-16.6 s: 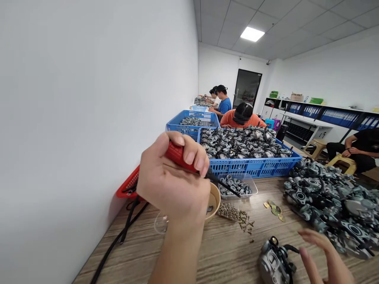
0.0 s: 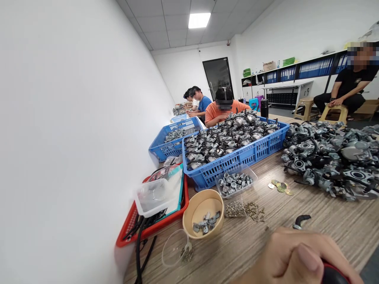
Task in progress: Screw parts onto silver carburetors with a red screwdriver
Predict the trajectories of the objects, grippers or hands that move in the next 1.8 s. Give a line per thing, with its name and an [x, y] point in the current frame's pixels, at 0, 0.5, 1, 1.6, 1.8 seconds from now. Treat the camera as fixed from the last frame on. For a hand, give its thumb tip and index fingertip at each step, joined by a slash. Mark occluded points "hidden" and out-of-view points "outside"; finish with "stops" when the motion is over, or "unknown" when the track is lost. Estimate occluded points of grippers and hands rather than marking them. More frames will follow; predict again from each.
red-handled screwdriver: [332, 275] [320, 265] [270, 242] [250, 195] [252, 195]
silver carburetor with black hose: hidden hidden [303, 265] [300, 259] [299, 258]
left hand: [309, 257]/outside [322, 273]/[342, 263] [260, 218]/[269, 269] [252, 177]/[253, 199] [252, 177]/[254, 199]

